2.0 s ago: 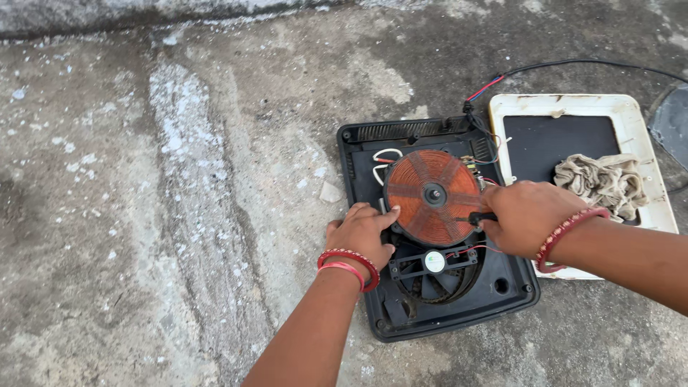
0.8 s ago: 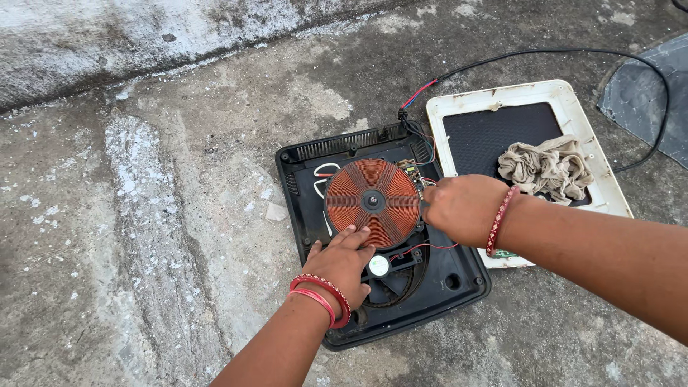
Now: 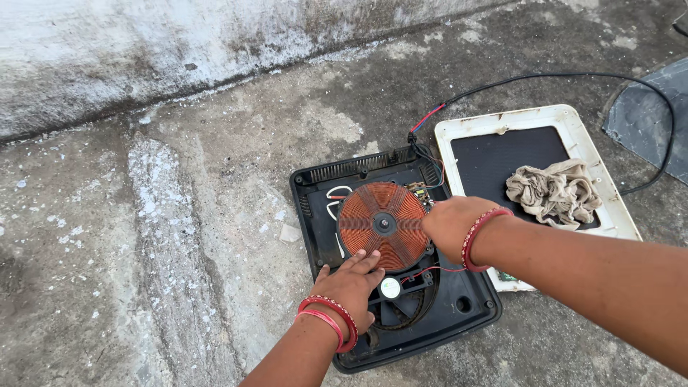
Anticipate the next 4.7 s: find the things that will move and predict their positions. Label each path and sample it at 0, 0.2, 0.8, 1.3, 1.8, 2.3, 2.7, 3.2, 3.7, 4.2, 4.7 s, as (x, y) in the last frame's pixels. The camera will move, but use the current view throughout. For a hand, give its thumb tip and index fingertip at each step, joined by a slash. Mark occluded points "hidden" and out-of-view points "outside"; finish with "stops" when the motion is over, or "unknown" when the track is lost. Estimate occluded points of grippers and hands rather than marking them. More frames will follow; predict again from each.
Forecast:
black-handled screwdriver: hidden (439, 241) (511, 236) (517, 277) (536, 311) (556, 250) stops
blue and pink toothbrush: hidden hidden hidden hidden (655, 282) (655, 282) (655, 282) (609, 275) (642, 198) (542, 127) (459, 105)
left hand: (366, 320)/(381, 271) (368, 323)/(381, 274) (343, 251)/(360, 217) (358, 260)/(357, 226) (351, 252)/(348, 217) (352, 270)/(352, 231) (401, 275)/(400, 232) (484, 173)/(480, 139) (448, 155)/(457, 140) (422, 166)/(434, 156) (386, 163)/(418, 135)
right hand: (458, 240)/(453, 239) (456, 248)/(459, 242) (522, 245)/(518, 228) (524, 283)/(511, 270) (544, 308)/(526, 300) (526, 221)/(522, 212) (581, 210)/(597, 214) (604, 281)/(609, 280) (638, 215)/(639, 204) (546, 140)/(546, 142) (465, 119)/(466, 120)

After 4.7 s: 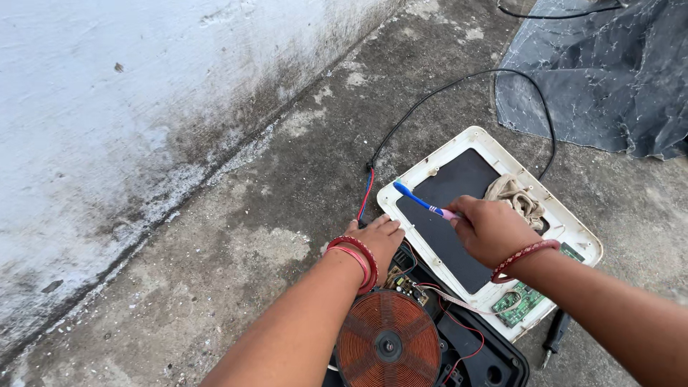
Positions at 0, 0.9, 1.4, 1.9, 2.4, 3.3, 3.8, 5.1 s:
blue and pink toothbrush: (445, 214) (467, 296) (453, 290) (450, 286) (452, 292) (445, 287) (453, 300) (448, 287)
left hand: (375, 275)/(400, 230) (368, 279)/(396, 253) (371, 284)/(389, 250) (368, 281)/(388, 252) (363, 280)/(386, 250) (371, 289)/(383, 251) (366, 285)/(383, 250) (361, 288)/(383, 252)
right hand: (452, 219)/(452, 214) (481, 306)/(464, 284) (474, 320)/(449, 282) (468, 308)/(448, 280) (459, 302)/(447, 278) (454, 297)/(440, 277) (453, 307)/(446, 288) (456, 295)/(441, 272)

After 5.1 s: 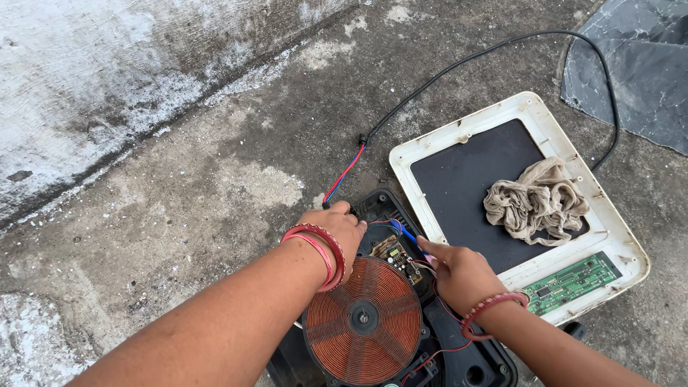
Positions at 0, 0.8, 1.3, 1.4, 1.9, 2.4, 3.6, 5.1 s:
blue and pink toothbrush: (429, 256) (426, 248) (426, 247) (439, 253) (441, 266) (442, 265) (417, 227) (407, 206)
left hand: (335, 266)/(358, 222) (333, 269)/(355, 226) (333, 273)/(354, 226) (336, 273)/(353, 226) (332, 263)/(352, 223) (328, 265)/(354, 223) (336, 268)/(355, 239) (336, 278)/(351, 240)
right hand: (437, 263)/(421, 239) (439, 259)/(416, 232) (441, 261)/(421, 236) (462, 269)/(436, 247) (464, 284)/(433, 254) (462, 283)/(439, 261) (424, 230)/(414, 220) (414, 204)/(407, 206)

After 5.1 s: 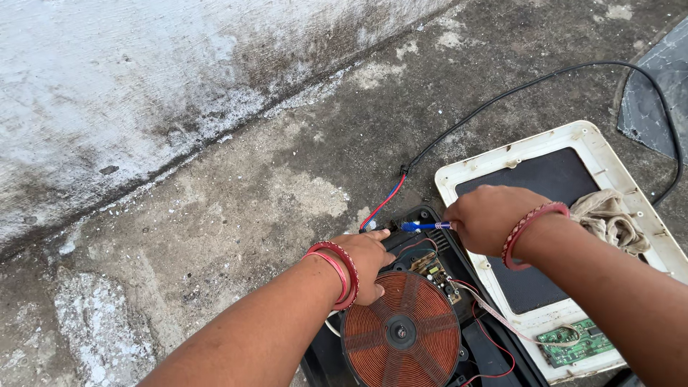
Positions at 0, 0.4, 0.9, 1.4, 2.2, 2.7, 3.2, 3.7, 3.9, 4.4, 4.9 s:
blue and pink toothbrush: (449, 226) (435, 211) (432, 207) (436, 229) (407, 249) (404, 251) (423, 243) (432, 253) (506, 243) (523, 281) (523, 281)
left hand: (373, 293)/(389, 256) (374, 294)/(386, 256) (374, 298)/(384, 258) (371, 297)/(385, 252) (377, 303)/(385, 256) (376, 314)/(368, 267) (377, 319)/(367, 274) (382, 292)/(394, 239) (334, 255)/(332, 212) (290, 313)/(279, 303) (296, 243)/(306, 243)
right hand: (458, 225)/(450, 226) (446, 209)/(442, 210) (465, 203)/(450, 207) (443, 230)/(435, 220) (426, 263)/(409, 242) (432, 273)/(411, 244) (429, 246)/(427, 224) (436, 256)/(434, 243) (506, 245)/(507, 230) (485, 336)/(486, 303) outside/(430, 359)

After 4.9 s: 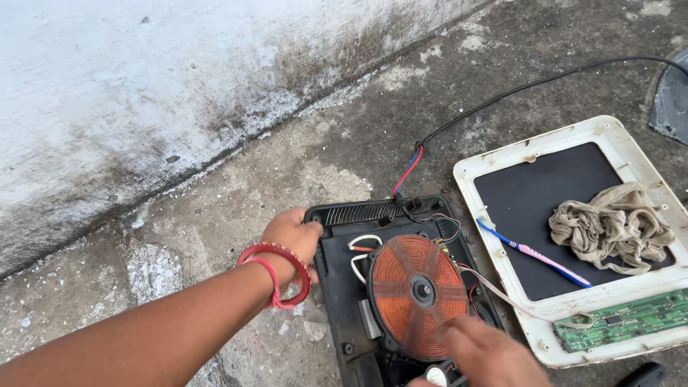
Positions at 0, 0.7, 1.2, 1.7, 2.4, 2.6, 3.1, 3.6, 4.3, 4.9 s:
black cooktop base with copper coil: (412, 317) (547, 306) (557, 306) (554, 297) (419, 303) (414, 304) (491, 287) (390, 300) (376, 302) (377, 300)
white cooktop cover with black panel: (585, 239) (585, 239) (585, 239) (585, 239) (585, 239) (585, 239) (585, 239) (585, 239) (552, 251) (549, 248)
left hand: (316, 230)/(324, 231) (436, 141)/(415, 152) (432, 198)/(413, 200) (437, 208)/(419, 213) (371, 218)/(362, 227) (353, 228)/(353, 229) (475, 176)/(441, 210) (331, 230)/(324, 238) (305, 242)/(285, 248) (319, 253)/(300, 255)
right hand: (423, 377)/(438, 338) (557, 239)/(544, 262) (619, 237)/(591, 244) (606, 230)/(589, 241) (363, 326)/(385, 319) (353, 337)/(371, 313) (491, 248)/(479, 210) (604, 247)/(653, 231) (670, 274)/(665, 259) (648, 271)/(655, 260)

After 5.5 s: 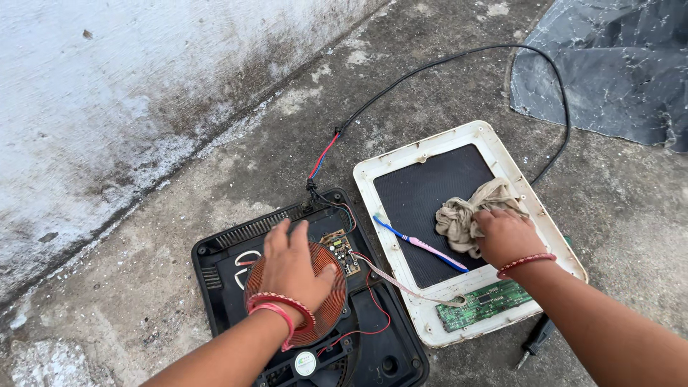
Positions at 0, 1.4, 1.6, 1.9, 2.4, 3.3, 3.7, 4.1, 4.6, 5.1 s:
black-handled screwdriver: (535, 339) (535, 339) (535, 339) (535, 339) (535, 339) (524, 345) (577, 331) (633, 227) (603, 239) (591, 260)
beige rag: (476, 218) (654, 142) outside outside outside (669, 181) stops
left hand: (330, 267)/(300, 220) (557, 95)/(550, 124) (629, 167)/(613, 159) outside (549, 247)/(537, 233) (505, 261)/(496, 246) (520, 256)/(508, 241) (615, 262)/(599, 236) (603, 271)/(581, 243) (528, 290)/(520, 264)
right hand: (479, 240)/(477, 216) (558, 168)/(533, 169) (670, 143)/(653, 99) outside outside (569, 352)/(533, 317) (596, 336)/(587, 320) (647, 227)/(639, 210) (604, 231)/(608, 224) (593, 263)/(589, 247)

